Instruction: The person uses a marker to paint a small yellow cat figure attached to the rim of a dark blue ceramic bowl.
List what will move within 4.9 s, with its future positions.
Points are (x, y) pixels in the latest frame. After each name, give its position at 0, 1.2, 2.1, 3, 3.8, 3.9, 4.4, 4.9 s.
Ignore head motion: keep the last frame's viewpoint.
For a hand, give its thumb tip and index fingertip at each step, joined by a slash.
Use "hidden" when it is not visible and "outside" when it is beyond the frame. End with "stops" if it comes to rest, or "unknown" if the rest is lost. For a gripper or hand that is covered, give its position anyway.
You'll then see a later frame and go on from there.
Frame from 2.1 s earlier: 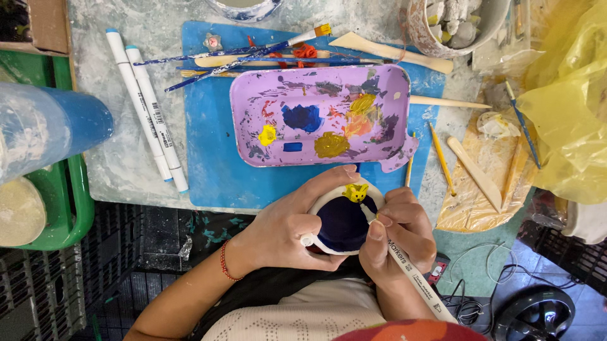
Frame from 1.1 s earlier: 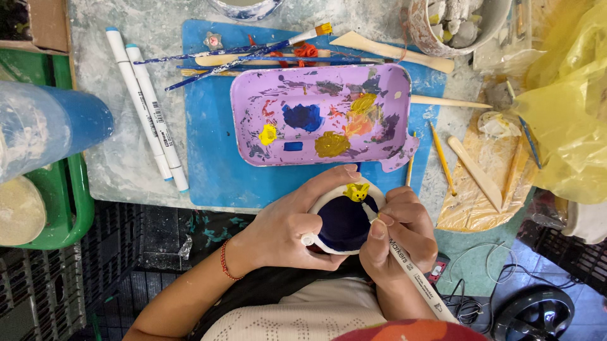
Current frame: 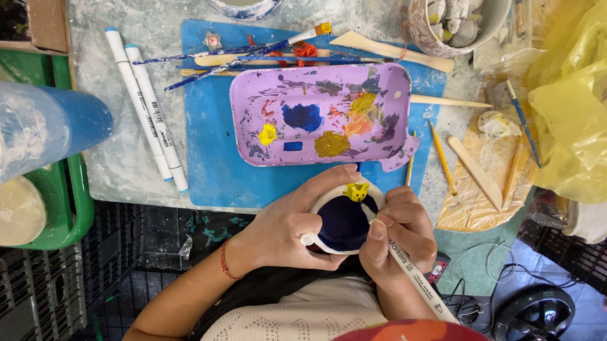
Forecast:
white marker with black tip: (412, 271) (412, 271) (410, 269) (464, 230) (429, 275) (428, 276) (419, 278) (414, 274)
left hand: (345, 255)/(309, 234) (343, 256)/(312, 237) (343, 257)/(320, 234) (344, 263)/(328, 235) (353, 265)/(338, 219) (353, 264)/(338, 217) (357, 258)/(326, 221) (357, 256)/(328, 222)
right hand: (375, 225)/(397, 225) (376, 230)/(401, 227) (378, 223)/(398, 226) (432, 218)/(423, 215) (377, 231)/(403, 226) (376, 230)/(398, 223) (365, 230)/(391, 225) (365, 229)/(390, 224)

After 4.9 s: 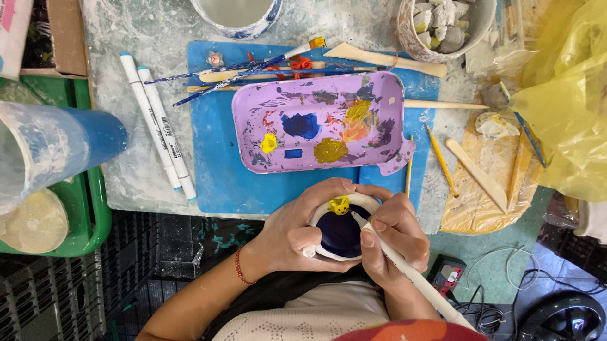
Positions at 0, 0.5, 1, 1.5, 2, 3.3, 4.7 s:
blue and white bowl with yellow cat: (344, 227) (344, 226) (344, 226) (344, 226) (344, 227) (345, 215) (345, 215)
white marker with black tip: (412, 274) (412, 274) (412, 273) (412, 273) (412, 272) (366, 279) (365, 278)
left hand: (360, 259)/(329, 224) (360, 258)/(331, 222) (361, 257)/(329, 224) (361, 257)/(333, 220) (359, 257)/(327, 227) (354, 243)/(313, 235) (352, 239)/(314, 233)
right hand: (364, 230)/(388, 225) (365, 230)/(388, 228) (363, 230)/(387, 227) (364, 232)/(387, 230) (366, 230)/(387, 229) (350, 246)/(363, 251) (351, 241)/(362, 247)

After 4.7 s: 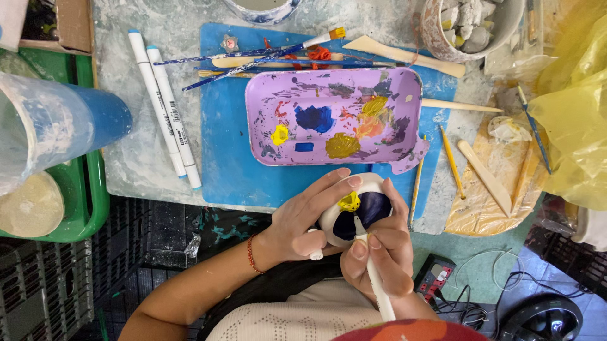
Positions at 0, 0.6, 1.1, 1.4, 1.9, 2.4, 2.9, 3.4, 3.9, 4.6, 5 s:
blue and white bowl with yellow cat: (356, 211) (355, 211) (356, 212) (350, 247) (357, 233) (358, 235) stops
white marker with black tip: (375, 276) (375, 276) (391, 281) (466, 258) (465, 258) (485, 256) (507, 237) (505, 213) stops
small white marker cap: (316, 255) (316, 254) (310, 250) (295, 240) (318, 241) (320, 247) (324, 259) stops
left hand: (361, 236)/(325, 229) (360, 236)/(331, 227) (366, 246)/(348, 214) (348, 293)/(353, 233) (357, 275)/(348, 219) (348, 276)/(345, 242) (356, 274)/(330, 239) (355, 275)/(344, 240) (356, 272)/(335, 239) (354, 271)/(325, 240) (349, 271)/(333, 241)
right hand: (362, 238)/(373, 245) (361, 237)/(373, 246) (368, 247)/(385, 250) (427, 235)/(432, 230) (429, 230)/(438, 226) (420, 219)/(435, 218) (443, 213)/(439, 214) (441, 201)/(435, 208) (437, 197)/(433, 208) (442, 194)/(432, 210) (443, 196)/(434, 208)

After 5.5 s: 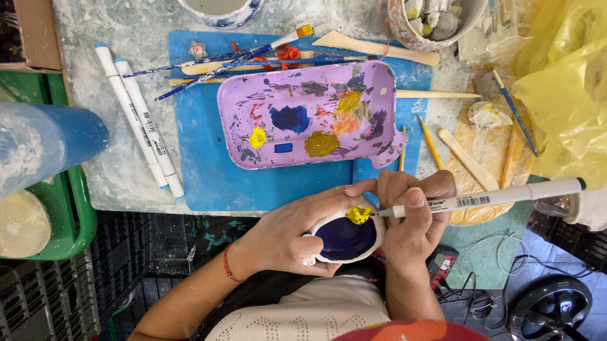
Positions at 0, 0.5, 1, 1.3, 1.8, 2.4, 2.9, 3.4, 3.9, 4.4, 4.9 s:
blue and white bowl with yellow cat: (345, 234) (344, 234) (343, 234) (344, 233) (342, 233) (341, 234) (339, 281) (346, 245) (344, 218) outside hidden
white marker with black tip: (478, 199) (476, 200) (477, 199) (477, 200) (475, 201) (473, 200) (481, 255) (460, 305) (518, 300) hidden hidden
small white marker cap: (309, 260) (308, 260) (307, 260) (306, 259) (304, 259) (302, 259) (276, 303) (307, 293) (302, 281) outside hidden
left hand: (339, 267)/(308, 240) (337, 268)/(301, 240) (336, 265)/(321, 237) (340, 261)/(307, 239) (340, 261)/(307, 237) (339, 266)/(310, 238) (324, 324)/(360, 247) (341, 276)/(357, 210) (326, 256)/(350, 192) unknown
right hand: (418, 188)/(411, 200) (406, 191)/(406, 196) (414, 185)/(410, 195) (418, 185)/(414, 199) (412, 186)/(412, 195) (416, 184)/(414, 194) (430, 256)/(427, 247) (424, 256)/(439, 251) (484, 287)/(478, 239) unknown

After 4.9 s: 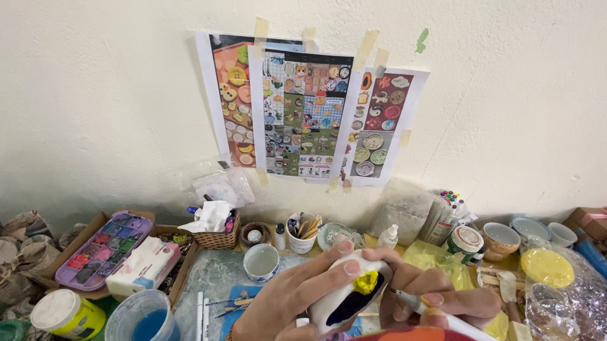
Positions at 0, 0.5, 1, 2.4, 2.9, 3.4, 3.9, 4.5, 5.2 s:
blue and white bowl with yellow cat: (349, 294) (354, 276) (355, 277) (359, 295) stops
white marker with black tip: (451, 322) (453, 321) (452, 321) (500, 300) stops
small white marker cap: (303, 322) (308, 307) (308, 308) (292, 289) stops
left hand: (321, 320)/(350, 267) (321, 307)/(359, 263) (323, 306)/(360, 263) (319, 296)/(316, 276) (301, 288)/(315, 280) (312, 299)/(314, 292) (303, 290)/(310, 290) (331, 310)/(315, 285) (303, 292)/(308, 289)
right hand: (430, 315)/(442, 313) (436, 302)/(406, 308) (436, 305)/(434, 305) (445, 275)/(451, 284) (438, 268)/(440, 281) (437, 272)/(443, 281) (435, 268)/(442, 278) (439, 269)/(445, 279) (434, 269)/(436, 278)

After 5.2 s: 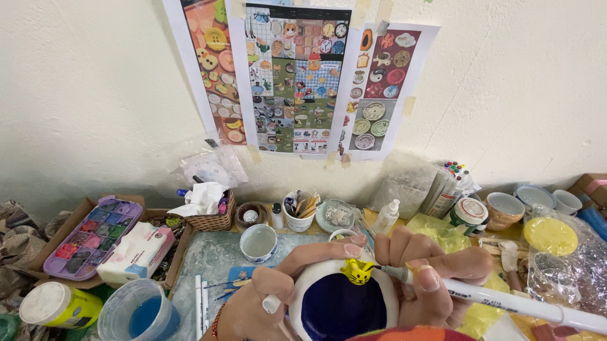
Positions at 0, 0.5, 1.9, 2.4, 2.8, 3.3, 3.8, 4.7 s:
blue and white bowl with yellow cat: (343, 301) (343, 302) (348, 292) (347, 292) (347, 293) (349, 293) (354, 300) (345, 274)
white marker with black tip: (493, 298) (493, 298) (457, 317) (456, 316) (457, 316) (458, 318) (498, 302) (425, 305)
small white marker cap: (271, 304) (272, 304) (291, 332) (290, 332) (289, 333) (290, 333) (295, 330) (309, 337)
left hand: (286, 303)/(292, 299) (277, 293)/(288, 298) (348, 333)/(301, 304) (337, 335)/(303, 308) (346, 335)/(305, 307) (350, 337)/(302, 307) outside/(321, 311) (351, 314)/(319, 310)
right hand: (424, 268)/(429, 279) (421, 266)/(433, 278) (443, 289)/(444, 289) (423, 281)/(412, 291) (427, 286)/(412, 295) (430, 289)/(414, 297) (450, 275)/(444, 275) (409, 291)/(427, 279)

